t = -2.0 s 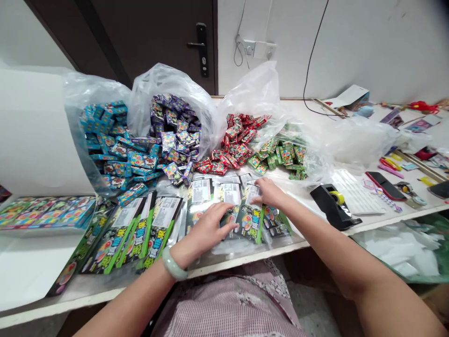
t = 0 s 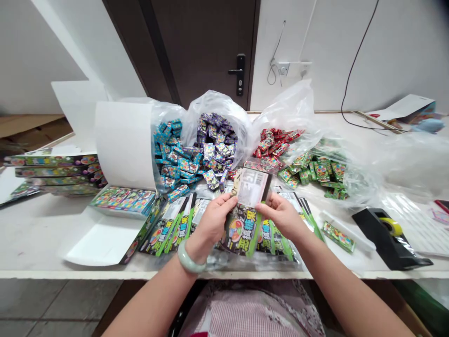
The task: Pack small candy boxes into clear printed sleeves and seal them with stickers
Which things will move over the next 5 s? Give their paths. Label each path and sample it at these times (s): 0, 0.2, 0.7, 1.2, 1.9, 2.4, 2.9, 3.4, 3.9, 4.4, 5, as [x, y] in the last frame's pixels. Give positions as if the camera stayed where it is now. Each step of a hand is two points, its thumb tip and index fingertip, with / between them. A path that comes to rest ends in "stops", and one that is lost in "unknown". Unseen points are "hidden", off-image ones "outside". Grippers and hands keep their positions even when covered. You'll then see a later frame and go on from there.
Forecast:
clear sleeve with black and green print: [246, 212] [248, 211] [246, 245] [248, 248] [249, 267] [248, 264] [246, 266] [248, 268] [253, 261] [252, 257] [255, 262]
left hand: [242, 199]/[245, 199] [241, 215]/[242, 209] [237, 217]/[231, 201] [239, 230]/[232, 203] [238, 233]/[240, 227] [242, 228]/[241, 221] [240, 226]/[239, 230] [240, 237]/[243, 233] [244, 224]/[243, 223] [243, 221]/[241, 220] [248, 225]/[247, 226]
right hand: [254, 206]/[252, 200] [254, 208]/[253, 201] [258, 249]/[254, 230] [260, 225]/[260, 203] [266, 232]/[260, 227] [263, 229]/[262, 228] [256, 227]/[256, 231] [263, 238]/[257, 233] [282, 222]/[278, 214] [338, 216]/[338, 220] [309, 219]/[311, 227]

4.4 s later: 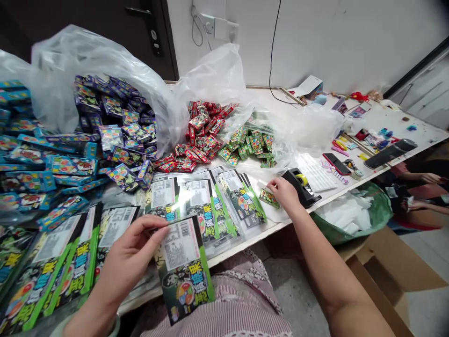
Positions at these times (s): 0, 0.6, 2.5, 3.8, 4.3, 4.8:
clear sleeve with black and green print: [184, 268] [185, 274] hidden [162, 222] [158, 229] [139, 229]
small green candy box: hidden hidden [239, 153] [204, 209] [188, 215] hidden
left hand: [167, 229]/[166, 227] [172, 233]/[172, 234] unknown
right hand: [269, 186]/[269, 189] [237, 203]/[241, 210] [241, 157]/[239, 156] [206, 220]/[194, 195] [190, 241]/[175, 194] [205, 148]/[211, 139]

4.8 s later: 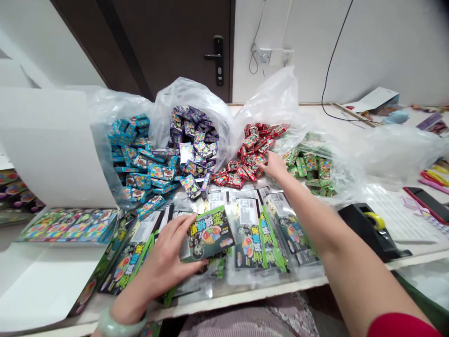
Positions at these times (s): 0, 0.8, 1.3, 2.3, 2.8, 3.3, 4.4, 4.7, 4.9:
clear sleeve with black and green print: [205, 235] [195, 236] [193, 237] [207, 251] [204, 246] [182, 248] [178, 249] [195, 249] [198, 249]
small red candy box: hidden [266, 170] [258, 223] [244, 247] hidden hidden hidden hidden hidden
small purple candy box: hidden hidden hidden hidden hidden [204, 184] [250, 237] [250, 234] [247, 238]
left hand: [202, 255]/[197, 216] [194, 256]/[186, 217] [192, 262]/[184, 221] [204, 278]/[201, 228] [204, 274]/[196, 228] [181, 275]/[166, 232] [180, 273]/[168, 231] [191, 278]/[184, 231] [194, 279]/[187, 230]
right hand: [257, 165]/[263, 156] [257, 177]/[260, 171] [265, 236]/[248, 208] [251, 258]/[230, 232] [231, 244]/[224, 220] [199, 191]/[208, 176] [241, 225]/[234, 206] [262, 245]/[244, 220] [255, 256]/[237, 219]

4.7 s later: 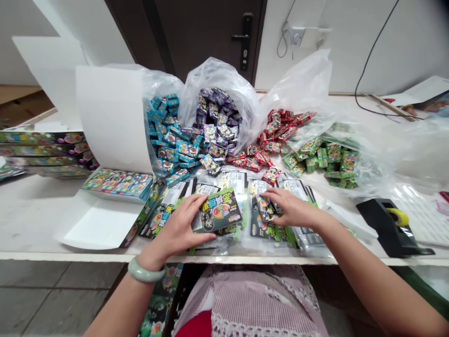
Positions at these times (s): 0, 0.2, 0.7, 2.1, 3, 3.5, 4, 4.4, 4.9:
clear sleeve with black and green print: [217, 211] [220, 211] [224, 215] [170, 211] [221, 212] [214, 207] [242, 259] [239, 268] [234, 254]
small purple candy box: [265, 208] [265, 206] [250, 208] hidden hidden hidden hidden hidden hidden
small blue candy box: hidden hidden hidden [189, 147] [245, 201] [233, 191] [239, 212] [235, 223] [238, 218]
left hand: [213, 233]/[209, 194] [215, 234]/[212, 193] [216, 238]/[215, 197] [172, 235]/[154, 199] [215, 233]/[209, 195] [216, 226]/[201, 194] [239, 237]/[230, 214] [236, 253]/[230, 218] [227, 247]/[221, 217]
right hand: [275, 219]/[261, 195] [271, 222]/[257, 189] [259, 220]/[241, 193] [194, 151]/[192, 150] [249, 208]/[242, 184] [231, 210]/[228, 187] [247, 223]/[242, 214] [243, 235]/[237, 227] [245, 237]/[242, 217]

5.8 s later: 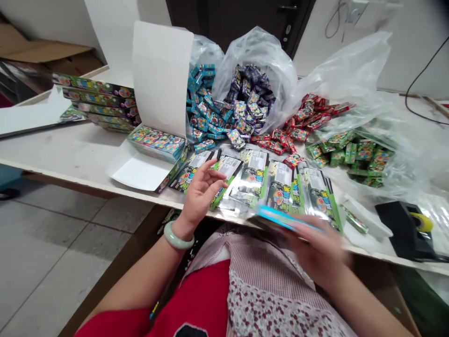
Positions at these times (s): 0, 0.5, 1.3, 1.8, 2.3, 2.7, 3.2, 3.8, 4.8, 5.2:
clear sleeve with black and green print: [286, 226] [279, 219] [270, 217] [271, 219] [274, 219] [274, 216] [274, 215] [272, 216] stops
small blue candy box: [284, 219] [276, 212] [275, 187] [277, 190] [278, 192] [281, 187] [280, 188] [276, 189] [277, 192] [274, 189]
left hand: [222, 183]/[216, 163] [225, 182]/[222, 163] [259, 201]/[259, 181] [261, 198]/[264, 185] [265, 190]/[270, 189] [273, 186]/[274, 183] [275, 186]/[275, 189] [270, 188]/[269, 191] [267, 199]/[272, 195] [264, 194]/[268, 189]
right hand: [298, 236]/[302, 228] [289, 233]/[288, 224] [288, 207]/[297, 192] [293, 205]/[293, 199] [293, 199]/[290, 201] [292, 192]/[290, 193] [288, 191]/[287, 194] [287, 199]/[284, 197] [286, 202]/[286, 201] [285, 197]/[282, 194]

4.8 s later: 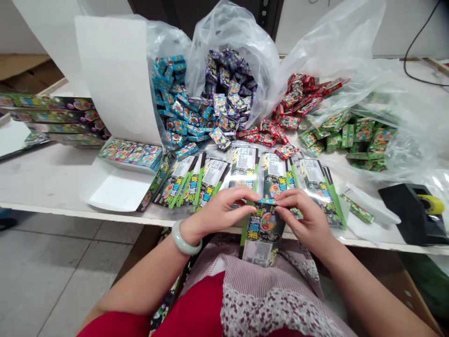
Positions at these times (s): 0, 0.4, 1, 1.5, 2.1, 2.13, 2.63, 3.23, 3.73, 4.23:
clear sleeve with black and green print: [262, 233] [261, 230] [265, 222] [265, 221] [269, 227] [268, 227] [263, 226] [117, 171] [130, 158] hidden
small blue candy box: [267, 200] [264, 195] hidden hidden [275, 193] [272, 193] [221, 176] [98, 136] hidden hidden
left hand: [256, 210]/[261, 205] [252, 203]/[257, 197] [251, 192]/[255, 188] [253, 191]/[254, 187] [264, 198]/[265, 195] [264, 198]/[265, 196] [265, 197]/[260, 193] [120, 184]/[115, 163] [130, 173]/[136, 156] [250, 209]/[256, 185]
right hand: [279, 209]/[278, 210] [277, 203]/[273, 200] [360, 182]/[358, 181] [349, 188]/[347, 190] [288, 192]/[290, 200] [282, 192]/[286, 199] [264, 188]/[273, 193] [268, 194]/[261, 196] [262, 209]/[259, 209] [291, 183]/[286, 182]

